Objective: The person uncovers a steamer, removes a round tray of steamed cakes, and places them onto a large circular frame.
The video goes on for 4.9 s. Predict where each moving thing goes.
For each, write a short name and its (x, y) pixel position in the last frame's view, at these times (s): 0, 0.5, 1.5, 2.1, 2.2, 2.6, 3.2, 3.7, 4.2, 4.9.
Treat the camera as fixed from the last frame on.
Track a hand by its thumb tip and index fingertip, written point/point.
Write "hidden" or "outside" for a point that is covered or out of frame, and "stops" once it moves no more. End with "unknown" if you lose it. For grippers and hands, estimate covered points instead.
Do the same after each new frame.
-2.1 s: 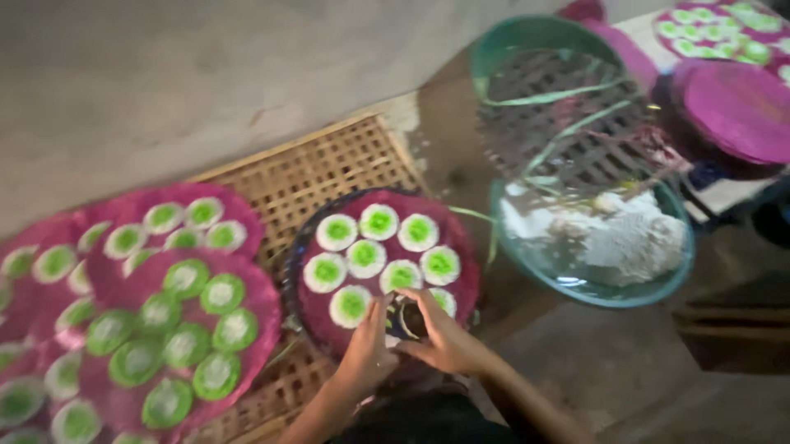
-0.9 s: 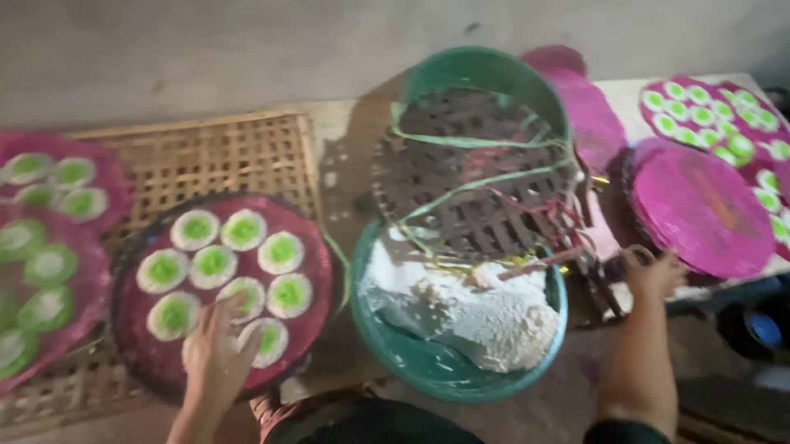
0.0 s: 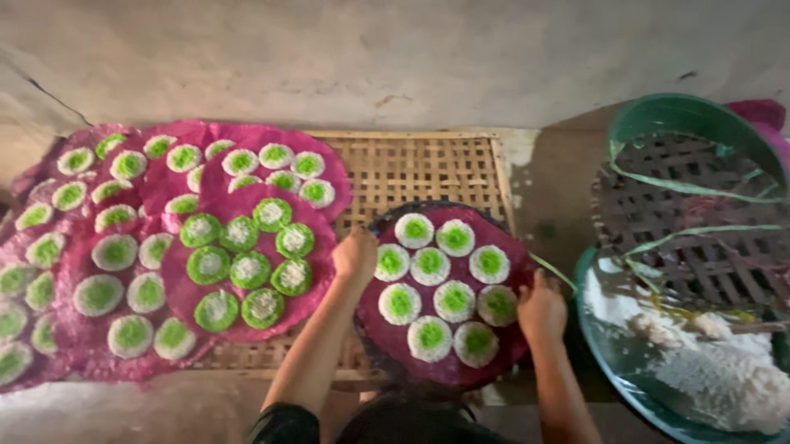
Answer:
dark pink mat with white-rimmed cakes: (447, 294) (442, 298) (240, 293) (240, 282) stops
dark round woven tray: (439, 296) (439, 296) (439, 296) (435, 283) (441, 270) (547, 215) (727, 200) stops
small bright blue cup: hidden hidden hidden hidden hidden hidden (397, 231) (382, 242) (363, 280) (608, 326)
small pink cup: hidden hidden hidden hidden hidden (410, 337) (410, 337) (410, 337) (474, 334) (581, 330)
small dark purple cup: hidden hidden hidden hidden hidden hidden (528, 256) (529, 256) (566, 281) (645, 332)
left hand: (373, 241)/(369, 241) (385, 239)/(383, 236) (240, 285)/(248, 275) (354, 262)/(352, 248) (351, 254)/(349, 238) (434, 206)/(427, 189) (408, 236)/(395, 214) (391, 256)/(371, 225) (374, 294)/(360, 258) (580, 355)/(588, 293)
right hand: (523, 287)/(540, 270) (521, 276)/(530, 274) (459, 302)/(470, 286) (536, 329)/(549, 324) (546, 331)/(563, 322) (679, 355)/(655, 322) (557, 305)/(564, 276) (508, 260)/(527, 236) (405, 369)/(382, 331) (615, 348)/(630, 300)

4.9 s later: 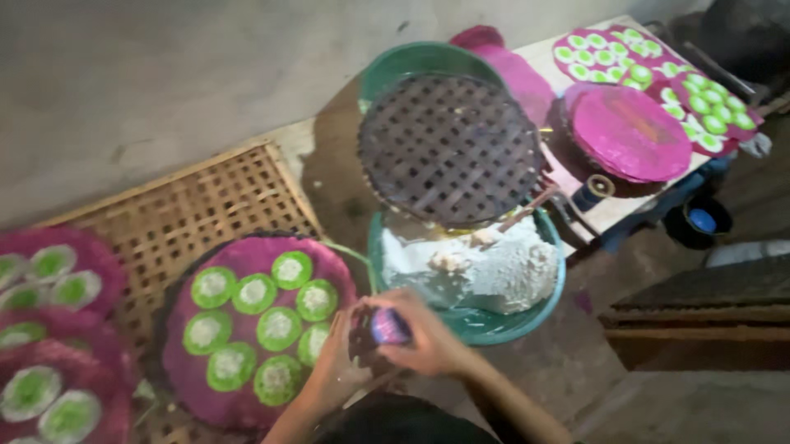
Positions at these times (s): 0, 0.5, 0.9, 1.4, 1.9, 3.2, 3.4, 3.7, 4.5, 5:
pink mat with green-rimmed cakes: (262, 331) (262, 331) (262, 331) (262, 331) (275, 335) (62, 257) (60, 277) (60, 277) (60, 277) hidden
dark woven tray with green string handles: (254, 333) (254, 333) (254, 333) (254, 333) (254, 333) (254, 333) (254, 333) (254, 333) (364, 238) (782, 197)
small bright blue cup: (380, 327) (622, 210) (608, 210) hidden hidden hidden hidden hidden hidden hidden
small dark purple cup: (394, 327) (626, 210) (609, 208) hidden hidden hidden hidden hidden (615, 198) (615, 198)
left hand: (373, 365)/(359, 302) (336, 332)/(310, 298) (302, 350)/(267, 325) (190, 390)/(157, 384) (177, 382)/(162, 372) outside outside (175, 381)/(157, 358) (204, 339)/(183, 313) (742, 251)/(684, 168)
right hand: (389, 347)/(382, 297) (599, 204)/(635, 199) (588, 206)/(624, 192) (606, 222)/(610, 216) (335, 286)/(342, 255) (189, 188)/(197, 181) (224, 230)/(230, 215) (368, 353)/(383, 346) (493, 362)/(525, 304) outside

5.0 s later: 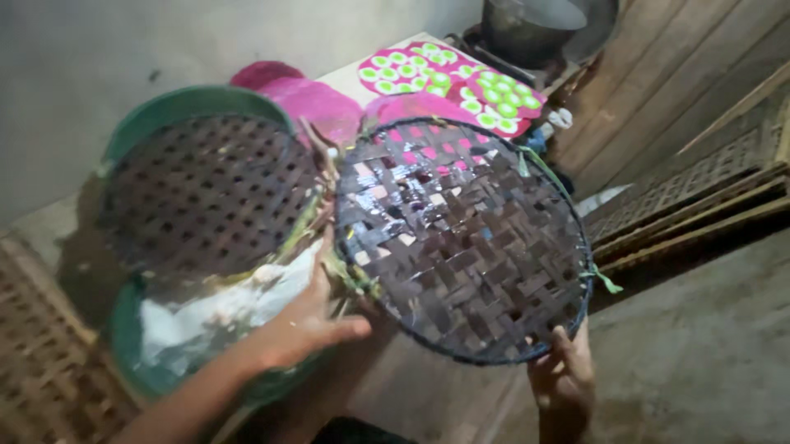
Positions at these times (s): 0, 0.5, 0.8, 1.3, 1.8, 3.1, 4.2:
dark woven tray with green string handles: (463, 241) (513, 132) (477, 131) (471, 142) stops
pink mat with green-rimmed cakes: (506, 95) (506, 95) (506, 95) (506, 95) (506, 95) (554, 110) (472, 125)
left hand: (369, 322)/(341, 236) (372, 133)/(366, 123) (402, 107)/(395, 103) (409, 143)/(401, 144) (386, 171)/(368, 159) (518, 94)/(512, 98) (436, 135)/(427, 131)
right hand: (557, 328)/(570, 290) (562, 185)/(577, 162) (517, 167)/(522, 152) (514, 165)/(507, 157) (545, 157)/(533, 157) (586, 87)/(584, 89) (481, 91)/(481, 86)

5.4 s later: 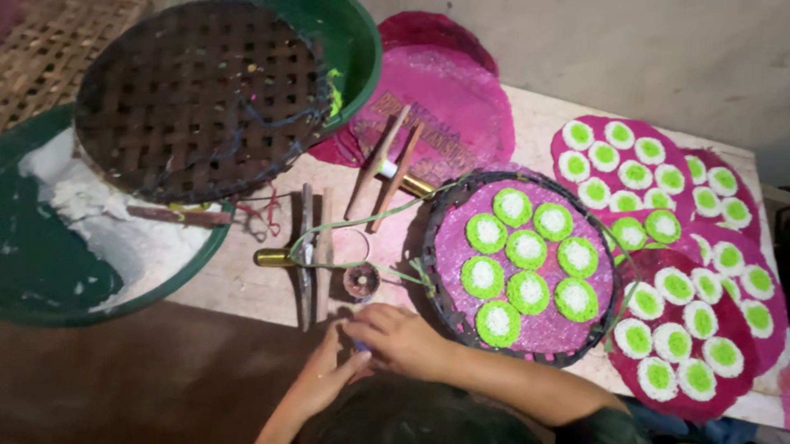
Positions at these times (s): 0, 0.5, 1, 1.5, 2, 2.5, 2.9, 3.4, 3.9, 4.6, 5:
dark round woven tray: (201, 101) (201, 101) (201, 101) (201, 101) (202, 108) (166, 76) (485, 209) (505, 283) (522, 283) stops
dark pink mat with white-rimmed cakes: (679, 335) (679, 335) (679, 335) (679, 335) (679, 335) (679, 335) (679, 335) (679, 335) (679, 335) (669, 367) (670, 362)
small bright blue cup: (362, 347) (435, 293) (441, 269) (452, 267) (436, 260) (436, 260) hidden hidden hidden hidden hidden
small pink cup: hidden (488, 240) (533, 192) (536, 194) (536, 194) (536, 194) hidden hidden hidden hidden hidden
small dark purple cup: hidden (504, 238) (553, 190) (549, 344) (530, 333) hidden hidden hidden hidden hidden hidden
left hand: (366, 354)/(354, 319) (437, 299)/(436, 275) (438, 261)/(439, 248) (451, 258)/(451, 237) (141, 177)/(102, 185) (94, 127)/(71, 112) (366, 228)/(358, 191) (415, 287)/(402, 266) (462, 294)/(447, 262) (637, 275)/(632, 269) (649, 277)/(641, 264)
right hand: (377, 357)/(356, 329) (487, 265)/(497, 223) (521, 204)/(553, 170) (519, 362)/(555, 311) (530, 307)/(549, 286) (514, 292)/(525, 274) (655, 289)/(637, 256) (613, 319)/(625, 304) (641, 341)/(659, 324) (746, 430)/(756, 440) (749, 434)/(751, 442)

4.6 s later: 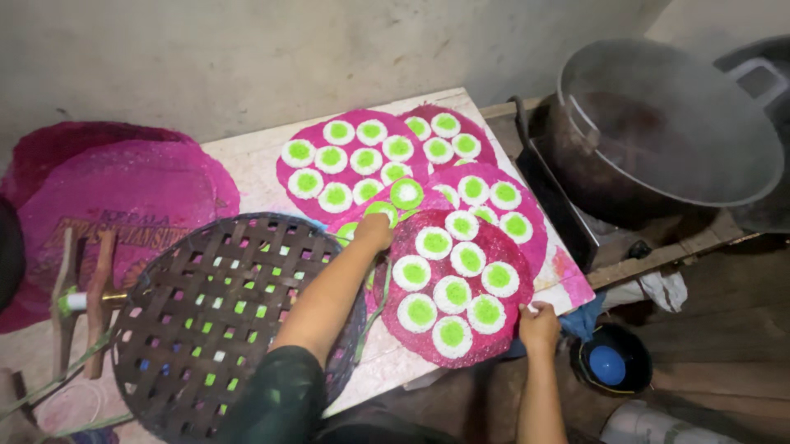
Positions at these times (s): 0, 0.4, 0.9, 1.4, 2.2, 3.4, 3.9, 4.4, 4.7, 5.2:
dark pink mat with white-rimmed cakes: (454, 289) (451, 285) (455, 280) (512, 237) (229, 315) (220, 314) stops
small brown cup: outside outside outside outside hidden (44, 404) (186, 348) (147, 263) (148, 263) (241, 234)
small dark blue cup: hidden hidden hidden hidden hidden (64, 406) (195, 347) (159, 266) (158, 267) (160, 256)
small purple cup: hidden hidden hidden hidden hidden (46, 421) (197, 389) stops
small dark blue cup: outside outside outside outside hidden (73, 435) (64, 436) stops
left hand: (387, 229)/(385, 226) (397, 226)/(388, 217) (425, 214)/(422, 205) (418, 157)/(412, 154) (91, 328)/(78, 323) (93, 440)/(10, 439) outside outside outside outside
right hand: (522, 304)/(533, 306) (525, 305)/(532, 310) (515, 304)/(522, 308) (603, 245)/(611, 250) (305, 262)/(309, 258) outside (158, 401)/(132, 349) (124, 302)/(118, 245) (119, 303)/(112, 252) (189, 264)/(215, 225)

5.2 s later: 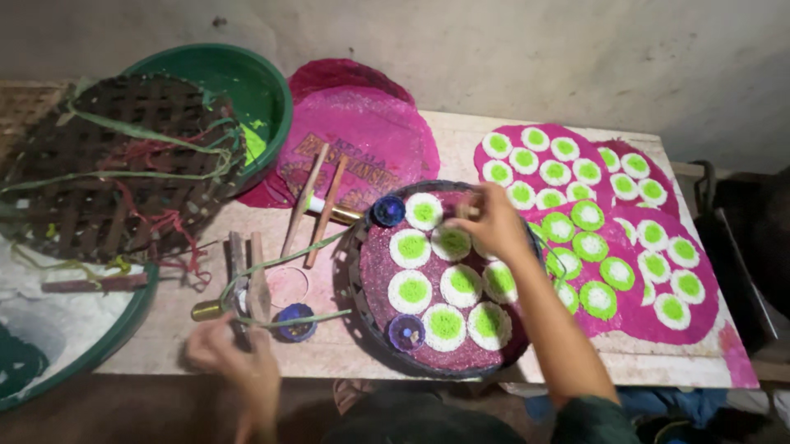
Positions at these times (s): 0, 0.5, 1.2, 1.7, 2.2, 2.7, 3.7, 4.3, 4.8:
woven tray with green and red strings: (121, 166) (121, 166) (119, 159) (89, 144) (204, 220) (421, 260) (443, 274) (460, 257) (543, 216)
small brown cup: (470, 212) (524, 246) (525, 245) (525, 245) (525, 245) hidden hidden hidden hidden
small dark blue cup: (389, 211) (389, 211) (389, 211) (389, 211) (389, 211) hidden hidden hidden (368, 205)
left hand: (254, 329)/(226, 315) (110, 264)/(76, 260) (28, 212)/(23, 224) outside (53, 275)/(63, 267) (324, 264)/(306, 240) (348, 256)/(337, 248) (340, 231)/(344, 222) (358, 199)/(349, 189)
right hand: (447, 222)/(471, 198) (498, 252)/(538, 230) (528, 235)/(550, 226) (539, 243)/(553, 237) (423, 226)/(392, 220) (532, 312)/(543, 294) (545, 314)/(542, 307) (567, 305)/(568, 283) (642, 319)/(640, 294)

